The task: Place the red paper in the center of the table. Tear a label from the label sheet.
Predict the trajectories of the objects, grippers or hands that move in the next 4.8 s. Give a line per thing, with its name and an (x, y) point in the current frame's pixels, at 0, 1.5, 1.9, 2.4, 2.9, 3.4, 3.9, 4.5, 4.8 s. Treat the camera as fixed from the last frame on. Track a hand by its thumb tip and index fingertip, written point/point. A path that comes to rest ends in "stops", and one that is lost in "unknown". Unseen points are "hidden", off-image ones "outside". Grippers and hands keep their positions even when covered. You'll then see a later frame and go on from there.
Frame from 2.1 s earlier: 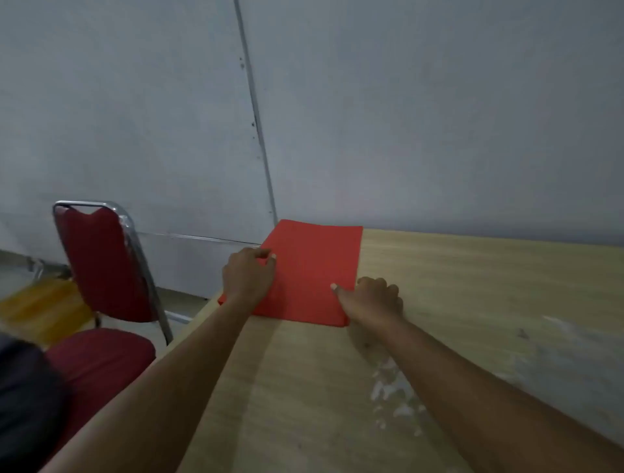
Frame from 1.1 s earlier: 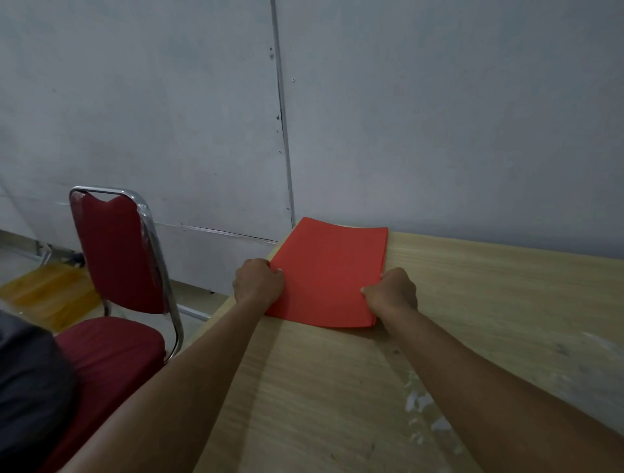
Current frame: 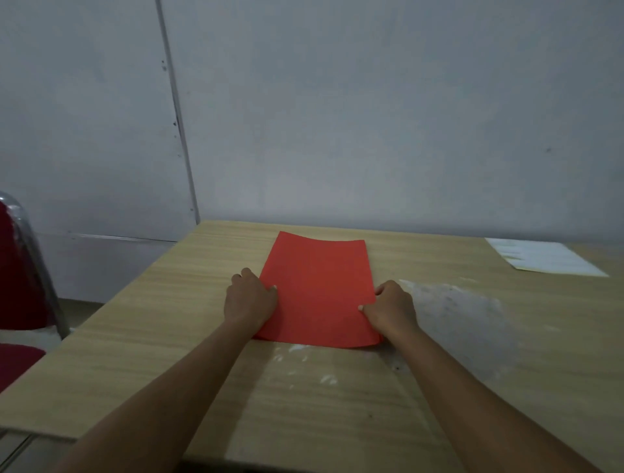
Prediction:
red paper folder: (318, 288) (355, 299) stops
sheet of white labels with yellow backing: (544, 257) (544, 257) (544, 257) (544, 257) (544, 257) (544, 257) (530, 266) (496, 288) (488, 294)
small white handwritten label: hidden hidden hidden (521, 263) (521, 263) (521, 263) (515, 270) (477, 300) (466, 307)
left hand: (275, 287)/(252, 283) (368, 317)/(357, 294) (391, 303)/(377, 308) (492, 294)/(480, 289) (523, 286)/(508, 282) (521, 272)/(510, 265) (514, 282)/(504, 273) (480, 318)/(462, 303) (472, 327)/(454, 316)
right hand: (363, 305)/(377, 297) (393, 320)/(405, 300) (429, 305)/(433, 296) (524, 302)/(530, 294) (559, 288)/(570, 284) (563, 277)/(572, 268) (557, 285)/(560, 280) (516, 317)/(522, 309) (506, 325)/(511, 316)

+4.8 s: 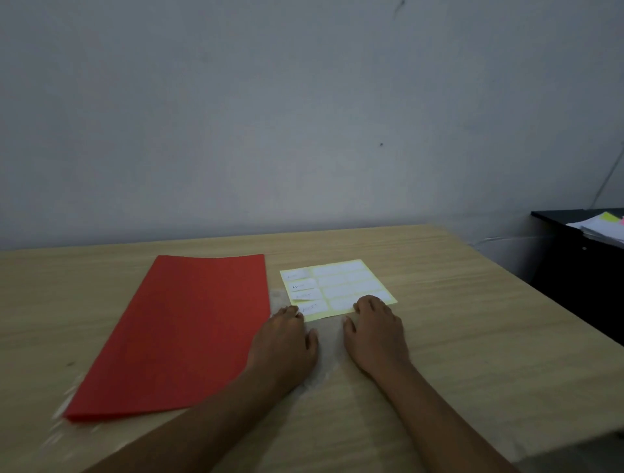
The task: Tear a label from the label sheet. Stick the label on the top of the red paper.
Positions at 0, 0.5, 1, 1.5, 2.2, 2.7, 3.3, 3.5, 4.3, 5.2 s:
small white handwritten label: (312, 307) (312, 308) (312, 308) (309, 309) (306, 263) (241, 253) (241, 258) stops
left hand: (313, 328)/(303, 318) (313, 313)/(304, 307) (322, 315)/(311, 290) (322, 321)/(310, 291) (303, 299)/(296, 279) (232, 253)/(229, 250) (231, 260)/(232, 256) (233, 260)/(233, 257) (233, 262)/(232, 259) (233, 259)/(237, 255)
right hand: (348, 317)/(354, 306) (343, 312)/(349, 301) (323, 305)/(327, 295) (322, 302)/(322, 304) (318, 264)/(318, 266) (253, 250)/(253, 250) (254, 255)/(252, 255) stops

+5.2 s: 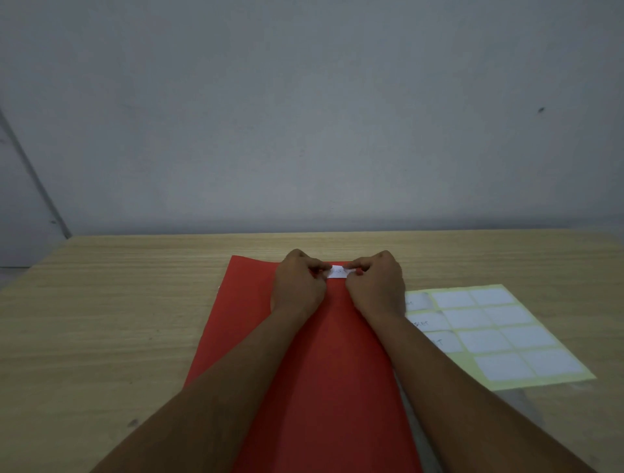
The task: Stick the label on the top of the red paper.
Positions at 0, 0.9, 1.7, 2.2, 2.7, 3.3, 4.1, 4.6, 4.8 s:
left hand: (324, 269)/(330, 263) (312, 270)/(318, 270) (321, 278)/(325, 278) (319, 269)/(313, 277) (319, 270)/(314, 275) (316, 273)/(312, 275) (323, 269)/(314, 278) (315, 279)/(322, 270) (318, 276)/(320, 269)
right hand: (350, 270)/(349, 269) (353, 268)/(357, 273) (349, 276)/(346, 276) (354, 267)/(360, 271) (359, 271)/(358, 272) (358, 276)/(356, 279) (349, 271)/(348, 268) (375, 263)/(357, 258) (380, 265)/(359, 256)

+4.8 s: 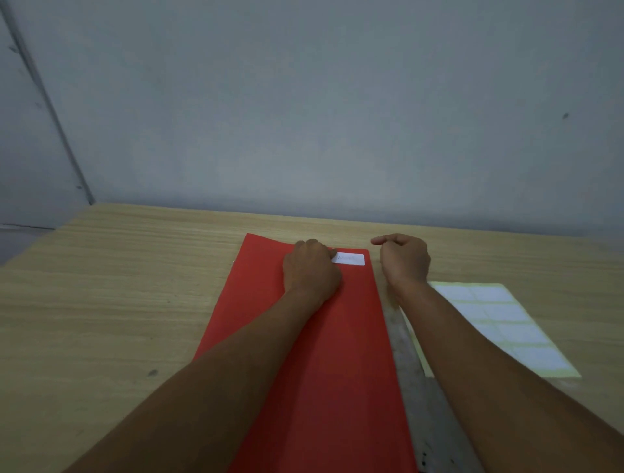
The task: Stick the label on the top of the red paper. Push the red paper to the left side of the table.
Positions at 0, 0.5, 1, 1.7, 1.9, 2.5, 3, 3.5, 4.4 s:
red paper folder: (304, 339) (304, 339) (305, 330) (299, 344) (302, 344) (270, 326) (202, 299) (141, 279) (121, 268)
small white handwritten label: (348, 258) (348, 258) (350, 266) (350, 277) (351, 277) (319, 257) (249, 234) (197, 218) (183, 212)
left hand: (328, 260)/(330, 255) (315, 271)/(320, 267) (266, 325)/(268, 305) (232, 373)/(209, 374) (228, 374)/(210, 374) (194, 351)/(177, 345) (118, 316)/(103, 313) (53, 292)/(38, 288) (33, 275)/(17, 268)
right hand: (389, 255)/(370, 245) (358, 287)/(381, 283) (350, 345)/(391, 337) (363, 402)/(396, 393) (382, 404)/(406, 391) (328, 374)/(356, 362) (242, 329)/(270, 318) (176, 304)/(206, 292) (146, 286)/(185, 277)

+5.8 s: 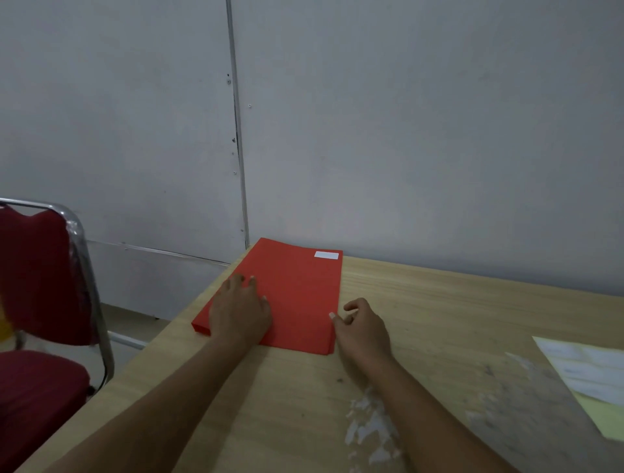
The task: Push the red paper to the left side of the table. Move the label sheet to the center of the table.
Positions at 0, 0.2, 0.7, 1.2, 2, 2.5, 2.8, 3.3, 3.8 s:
sheet of white labels with yellow backing: (590, 380) (590, 380) (590, 380) (590, 380) (594, 374) (587, 364) (584, 348) (577, 325) (574, 314)
left hand: (268, 299)/(256, 281) (314, 333)/(311, 314) (418, 398)/(398, 360) (485, 441)/(449, 387) outside/(601, 399) outside/(604, 376) outside/(600, 350) outside/(587, 324) (617, 344)/(581, 313)
right hand: (334, 314)/(345, 311) (345, 341)/(351, 322) (429, 402)/(434, 368) (512, 452)/(502, 407) outside outside outside outside outside

